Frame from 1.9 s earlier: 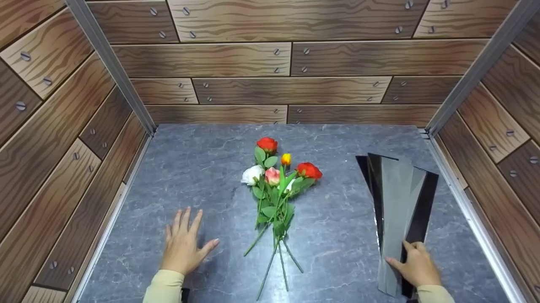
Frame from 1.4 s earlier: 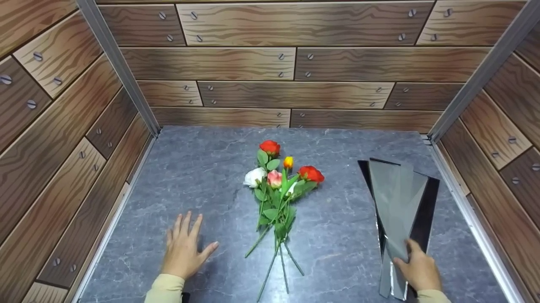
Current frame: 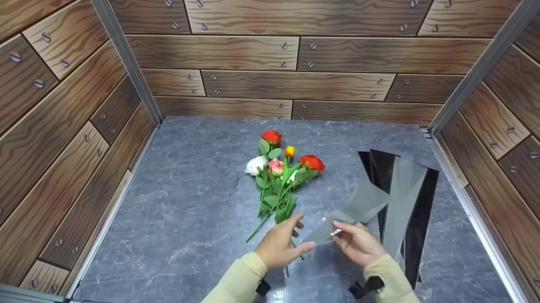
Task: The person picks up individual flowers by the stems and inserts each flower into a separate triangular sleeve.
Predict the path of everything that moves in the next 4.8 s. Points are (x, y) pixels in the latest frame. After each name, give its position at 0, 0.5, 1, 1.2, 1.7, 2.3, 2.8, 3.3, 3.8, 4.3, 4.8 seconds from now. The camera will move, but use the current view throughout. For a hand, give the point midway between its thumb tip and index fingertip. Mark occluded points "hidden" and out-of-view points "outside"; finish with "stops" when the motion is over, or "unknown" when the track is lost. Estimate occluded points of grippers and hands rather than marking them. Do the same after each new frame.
translucent gray triangular sleeve: (348, 217) (338, 222) (335, 221) (335, 218) (329, 219) (323, 222) (323, 220) (323, 224) (316, 221) (299, 226) (296, 225)
left hand: (315, 229) (306, 243) (280, 236) (272, 232) (256, 225) (246, 226) (244, 227) (246, 232) (250, 224) (264, 229) (264, 235)
right hand: (339, 221) (354, 217) (382, 213) (390, 213) (399, 217) (393, 226) (394, 225) (398, 224) (390, 221) (367, 218) (367, 217)

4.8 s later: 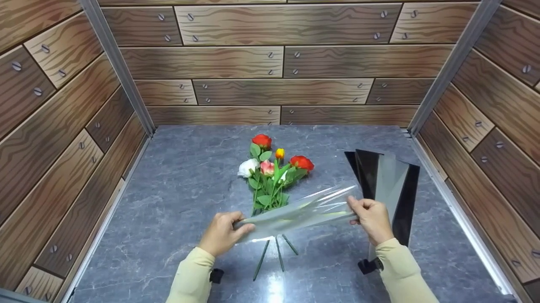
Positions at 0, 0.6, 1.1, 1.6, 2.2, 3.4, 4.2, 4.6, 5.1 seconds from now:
translucent gray triangular sleeve: (289, 219) (278, 194) (253, 171) (257, 168) (258, 171) (265, 182) (270, 189) (283, 207) (283, 216)
yellow tulip: (275, 184) (275, 184) (275, 184) (275, 186) (275, 184) (302, 204) (302, 202) (330, 193) (368, 176)
left hand: (258, 229) (247, 213) (232, 197) (233, 198) (234, 201) (242, 209) (246, 211) (256, 217) (254, 222)
right hand: (355, 208) (351, 196) (302, 206) (279, 205) (278, 200) (311, 212) (309, 205) (334, 199) (368, 181)

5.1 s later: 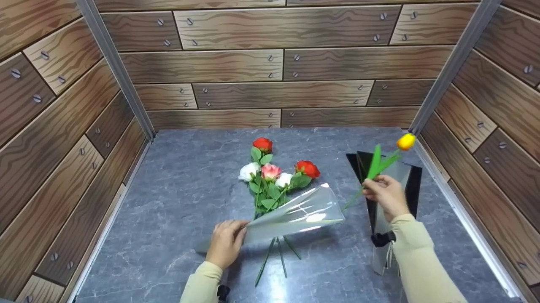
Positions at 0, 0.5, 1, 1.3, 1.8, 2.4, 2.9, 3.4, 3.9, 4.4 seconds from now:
translucent gray triangular sleeve: (285, 221) (280, 221) (282, 220) (283, 220) (286, 218) (292, 217) (297, 216) (306, 214) (307, 210) (308, 205)
yellow tulip: (370, 179) (391, 174) (393, 175) (398, 174) (380, 177) (350, 185) (347, 187) (352, 178) (347, 180) (346, 170)
left hand: (256, 227) (251, 227) (254, 228) (253, 228) (257, 226) (262, 224) (267, 225) (284, 227) (291, 220) (295, 221)
right hand: (371, 183) (394, 174) (395, 174) (401, 175) (380, 180) (352, 191) (350, 195) (355, 185) (348, 187) (351, 177)

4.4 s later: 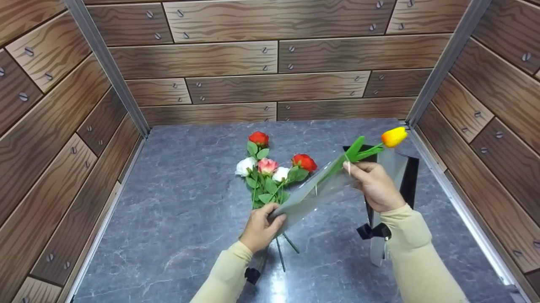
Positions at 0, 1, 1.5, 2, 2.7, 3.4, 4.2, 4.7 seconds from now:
translucent gray triangular sleeve: (305, 199) (303, 196) (306, 196) (304, 193) (310, 195) (329, 188) (338, 192) (335, 195)
yellow tulip: (343, 163) (326, 177) (318, 190) (306, 199) (315, 197) (331, 191) (345, 190) (344, 193)
left hand: (293, 215) (292, 217) (296, 216) (295, 211) (290, 210) (290, 226) (290, 235) (294, 239)
right hand: (348, 171) (404, 134) (381, 143) (363, 151) (352, 166) (378, 160) (395, 162) (391, 164)

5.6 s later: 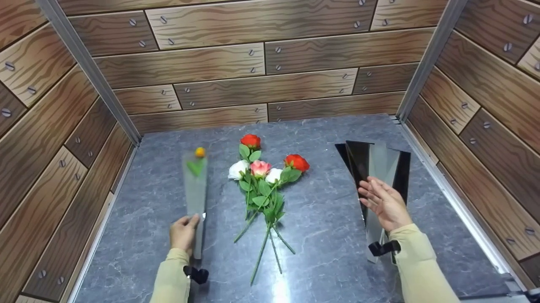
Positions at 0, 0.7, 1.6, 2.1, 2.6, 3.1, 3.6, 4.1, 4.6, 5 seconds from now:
translucent gray triangular sleeve: (196, 195) (178, 196) (180, 200) stops
yellow tulip: (197, 189) (180, 191) stops
translucent gray triangular sleeve: (377, 202) (377, 202) (377, 202) (378, 203) (370, 201) (350, 200) (323, 203) (310, 212) (306, 213) (305, 214)
left hand: (209, 218) (198, 229) (204, 225) (237, 222) (255, 228) (295, 226) (316, 225) (305, 231) (309, 225) (309, 226)
right hand: (375, 183) (376, 194) (386, 212) (375, 220) (375, 215) (349, 205) (320, 210) (333, 201) (322, 215) (326, 198)

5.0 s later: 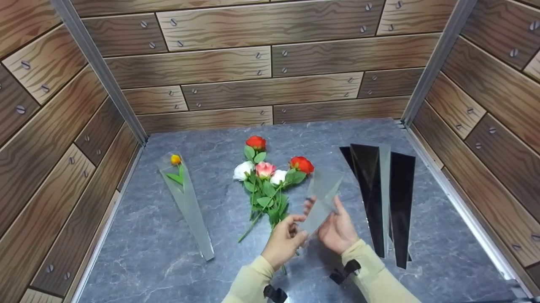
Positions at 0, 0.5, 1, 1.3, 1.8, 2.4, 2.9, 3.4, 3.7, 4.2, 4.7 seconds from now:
translucent gray triangular sleeve: (319, 206) (326, 211) (325, 210) (317, 214) (307, 218) (300, 219) (302, 216) (305, 213) (304, 211) (299, 209) (298, 204)
left hand: (314, 227) (289, 236) (258, 229) (247, 228) (233, 224) (224, 224) (224, 223) (229, 223) (231, 210) (276, 218) (269, 219)
right hand: (330, 200) (365, 192) (387, 200) (382, 205) (378, 216) (374, 215) (377, 213) (381, 206) (377, 202) (359, 192) (354, 183)

